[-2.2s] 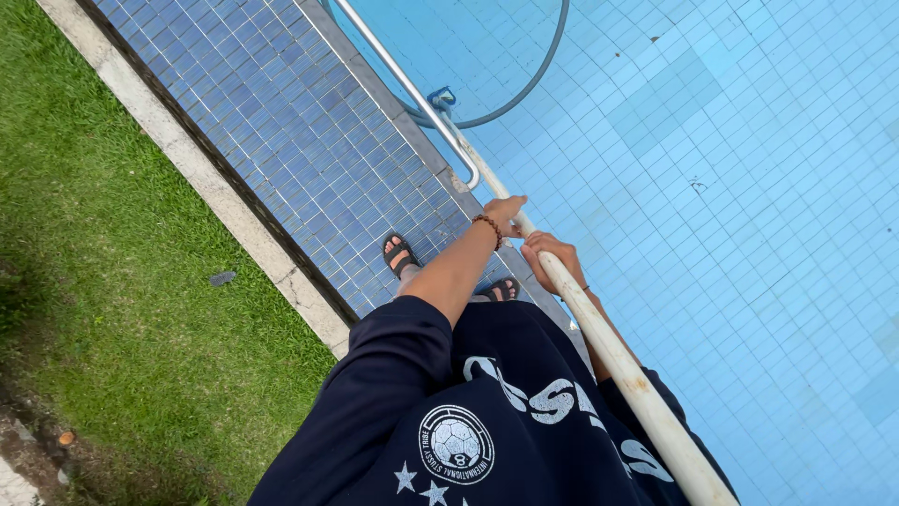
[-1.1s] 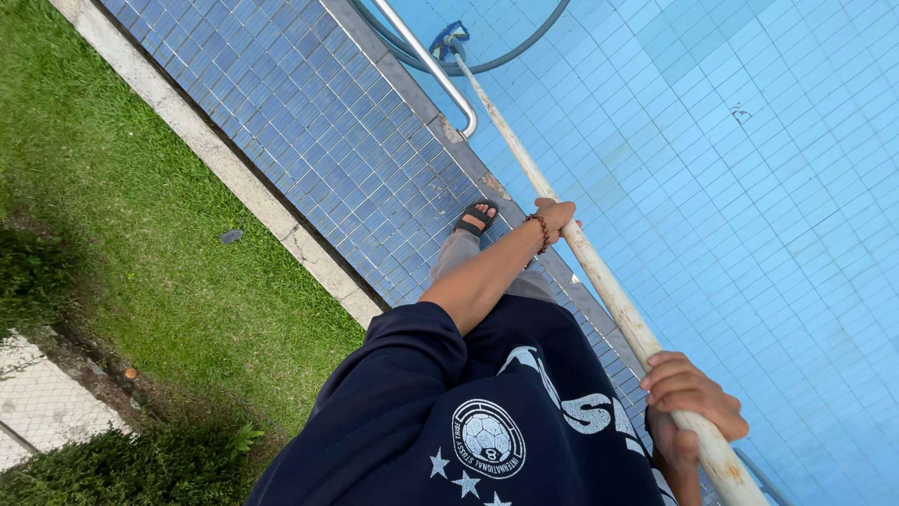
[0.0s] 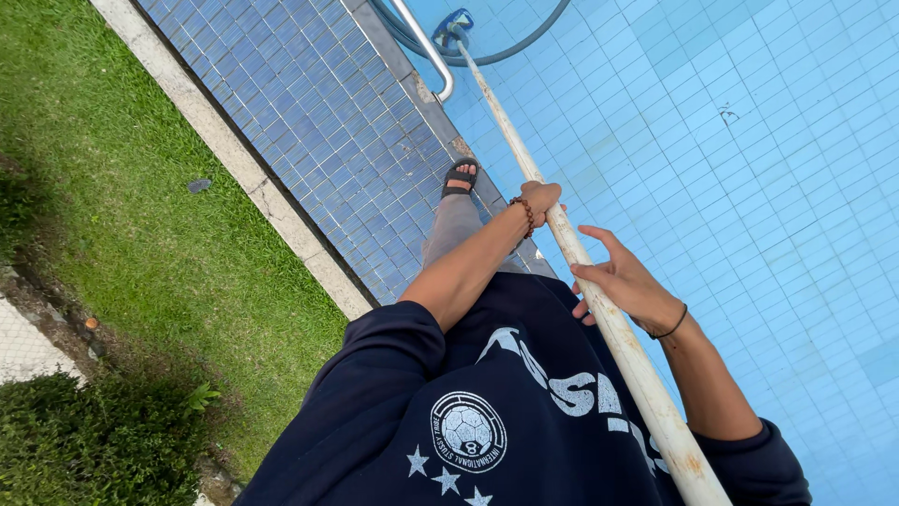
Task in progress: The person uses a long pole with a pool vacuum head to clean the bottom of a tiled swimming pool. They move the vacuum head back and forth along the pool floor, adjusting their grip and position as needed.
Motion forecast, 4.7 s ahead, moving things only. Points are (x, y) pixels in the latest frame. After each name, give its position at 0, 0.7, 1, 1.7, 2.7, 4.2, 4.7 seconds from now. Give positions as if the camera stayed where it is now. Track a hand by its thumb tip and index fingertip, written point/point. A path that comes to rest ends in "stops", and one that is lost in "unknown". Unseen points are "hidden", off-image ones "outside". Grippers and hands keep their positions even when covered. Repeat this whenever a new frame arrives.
long white pole with pool vacuum head: (576, 256) (576, 222) (568, 223) (585, 202) (546, 174) (596, 145) (612, 146)
left hand: (556, 192)/(545, 195) (562, 167)/(555, 176) (551, 167)/(545, 175) (576, 147)/(573, 159) (536, 117)/(535, 125) (568, 99)/(563, 109) (562, 69)/(555, 82)
right hand: (569, 271)/(582, 233) (580, 221)/(561, 229) (572, 225)/(555, 231) (592, 199)/(579, 208) (568, 240)/(598, 196) (788, 245)/(726, 262) (690, 145)/(663, 175)

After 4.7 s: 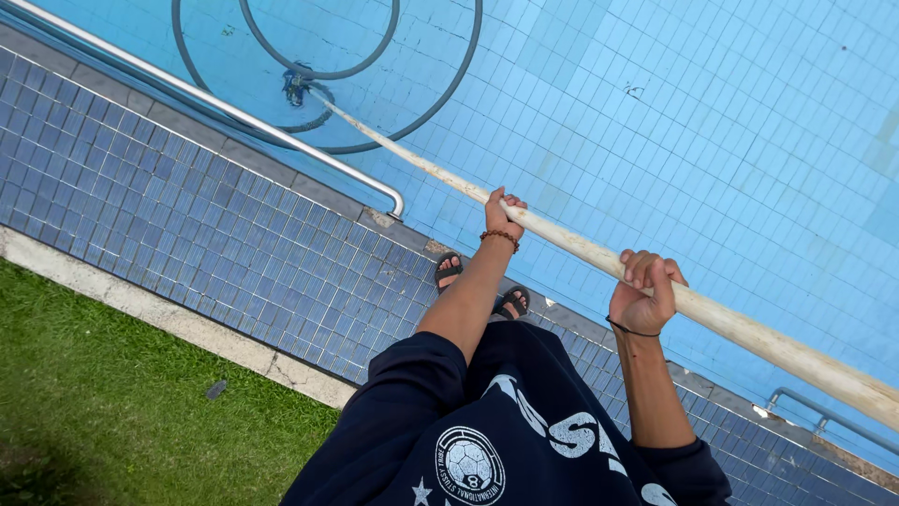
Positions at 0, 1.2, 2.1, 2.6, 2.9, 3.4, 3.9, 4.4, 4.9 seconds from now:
long white pole with pool vacuum head: (587, 250) (525, 232) (499, 267) (492, 265) (507, 266) (522, 249) (490, 232) (469, 219) (484, 194)
left hand: (503, 184)/(502, 197) (470, 175)/(470, 185) (426, 194)/(425, 203) (430, 197)/(430, 204) (446, 195)/(450, 205) (445, 224)/(435, 215) (417, 185)/(435, 186) (406, 179)/(426, 183) (428, 149)/(435, 159)
right hand: (663, 260)/(654, 289) (505, 226)/(505, 207) (542, 315)/(517, 272) (543, 321)/(518, 276) (528, 297)/(508, 264) (491, 244)/(478, 227) (448, 197)/(437, 196) (496, 262)/(496, 262) (466, 194)/(459, 200)

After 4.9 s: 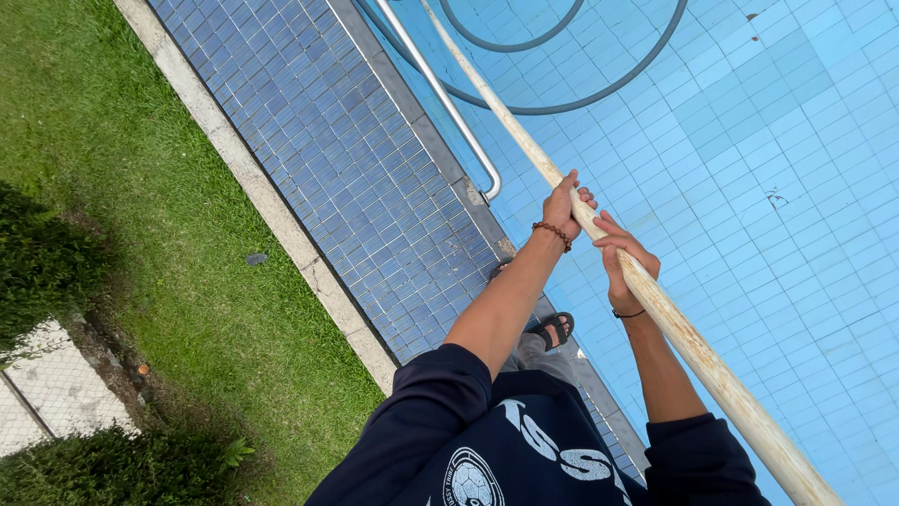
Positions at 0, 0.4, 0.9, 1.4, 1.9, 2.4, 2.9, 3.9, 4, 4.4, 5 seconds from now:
long white pole with pool vacuum head: (611, 246) (623, 248) (663, 222) (715, 251) (727, 250) (680, 206) (682, 224) (707, 249) (712, 251) (678, 270) (670, 269)
left hand: (574, 171)/(575, 182) (575, 190)/(559, 176) (605, 201)/(612, 167) (650, 417)/(689, 359) (692, 419)/(746, 307) outside/(874, 389) outside outside (813, 357)/(840, 330) (601, 182)/(598, 196) (634, 203)/(606, 198)
right hand: (607, 245)/(594, 244) (596, 214)/(587, 217) (601, 165)/(598, 167) (598, 160)/(602, 157) (598, 170)/(600, 169) (582, 141)/(584, 132) (565, 120)/(576, 111) (626, 200)/(628, 196) (642, 213)/(647, 208) (664, 272)/(672, 267) (687, 323)/(695, 324)

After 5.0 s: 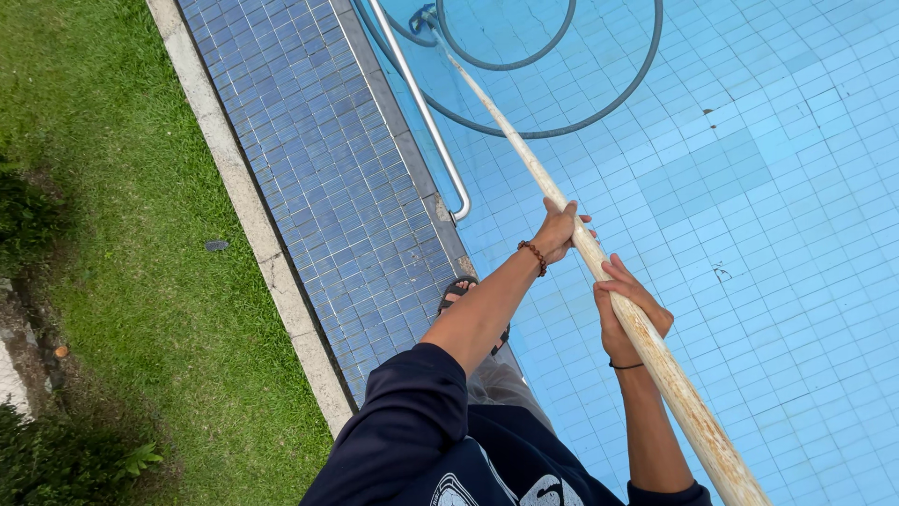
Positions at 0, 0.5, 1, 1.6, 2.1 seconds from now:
long white pole with pool vacuum head: (593, 256) (584, 268) (582, 329) (585, 342) (600, 364)
left hand: (573, 205)/(552, 202) (574, 212)/(556, 213) (558, 234)/(544, 228) (582, 269)/(560, 255) (609, 311)/(590, 300)
right hand: (594, 285)/(600, 283) (597, 324)/(603, 325) (595, 379)/(600, 376) (651, 394)/(655, 334) (551, 266)/(569, 251)

